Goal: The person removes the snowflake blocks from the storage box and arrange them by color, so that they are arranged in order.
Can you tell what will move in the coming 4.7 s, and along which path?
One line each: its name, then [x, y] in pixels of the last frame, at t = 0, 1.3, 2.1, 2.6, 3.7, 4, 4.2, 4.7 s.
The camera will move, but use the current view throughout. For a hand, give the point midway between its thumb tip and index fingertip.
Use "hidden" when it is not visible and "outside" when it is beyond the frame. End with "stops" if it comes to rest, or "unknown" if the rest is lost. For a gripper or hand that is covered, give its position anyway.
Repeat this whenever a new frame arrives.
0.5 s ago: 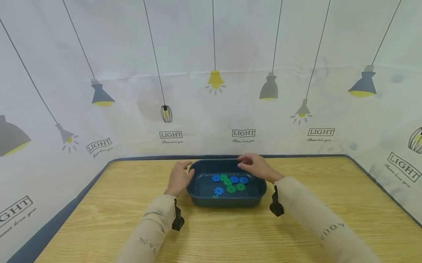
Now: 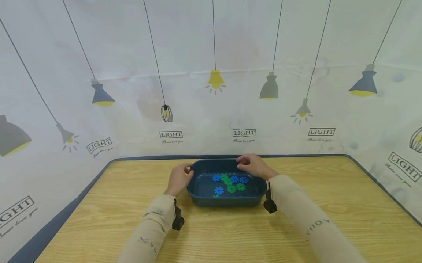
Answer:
blue snowflake block: [244, 180] [244, 180] [242, 181] [236, 179] stops
right hand: [237, 163] [235, 170] [237, 174] [237, 176] [236, 178] [236, 178] [235, 175] [236, 174]

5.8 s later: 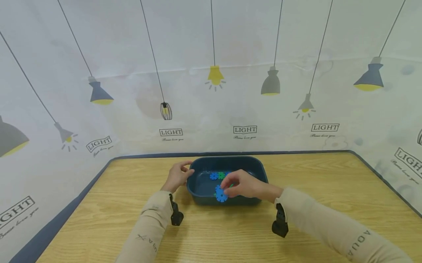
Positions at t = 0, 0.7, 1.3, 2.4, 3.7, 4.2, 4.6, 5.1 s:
blue snowflake block: [222, 196] [203, 219] [199, 222] [195, 220] stops
right hand: [223, 188] [205, 210] [201, 214] [198, 213] [216, 192] [217, 177] [217, 178] [216, 181]

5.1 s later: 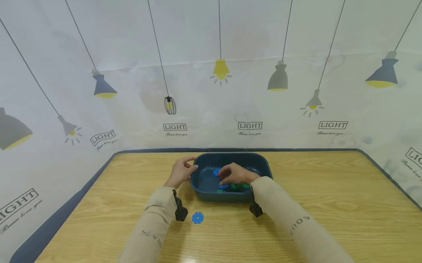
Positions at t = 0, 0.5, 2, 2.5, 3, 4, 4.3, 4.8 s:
blue snowflake block: [224, 186] [223, 185] [223, 185] [223, 185] [225, 182] [223, 189] [218, 203] [215, 221]
right hand: [220, 178] [222, 180] [223, 183] [223, 181] [225, 177] [222, 182] [217, 196] [214, 213]

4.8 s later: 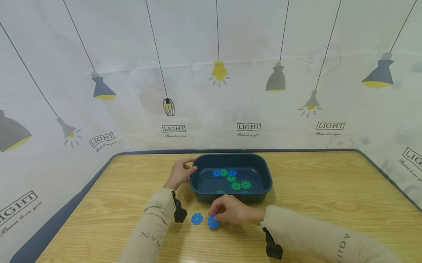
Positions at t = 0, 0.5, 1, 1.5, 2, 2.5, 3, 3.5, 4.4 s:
right hand: [213, 214] [209, 211] [209, 211] [210, 209] [213, 205] [226, 176] [230, 166] [231, 166] [231, 170]

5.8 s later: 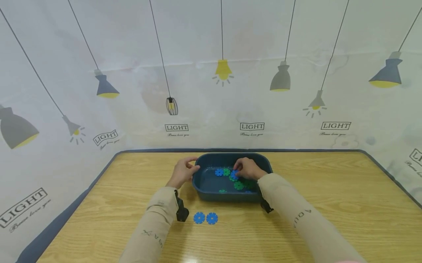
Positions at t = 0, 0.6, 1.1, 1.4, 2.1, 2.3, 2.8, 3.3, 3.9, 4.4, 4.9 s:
blue snowflake block: [234, 175] [229, 180] [233, 181] [234, 192] [231, 221] [230, 221] [226, 221] stops
right hand: [235, 171] [229, 175] [232, 177] [233, 186] [229, 214] [229, 214] [224, 213] [223, 213] [227, 212] [224, 190] [218, 167]

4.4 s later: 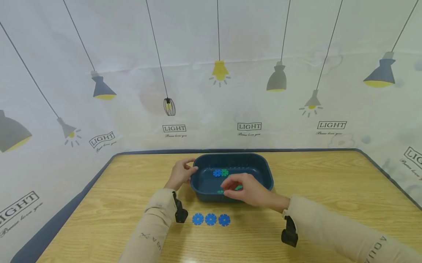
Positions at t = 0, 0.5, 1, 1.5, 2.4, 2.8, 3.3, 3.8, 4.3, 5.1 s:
blue snowflake block: [217, 173] [217, 173] [217, 173] [217, 173] [216, 175] [215, 178] [214, 180] [215, 173] [221, 151] [237, 185]
right hand: [223, 189] [216, 166] [220, 156] [220, 157] [215, 173] [215, 175] [216, 177] [217, 168] [222, 149] [236, 179]

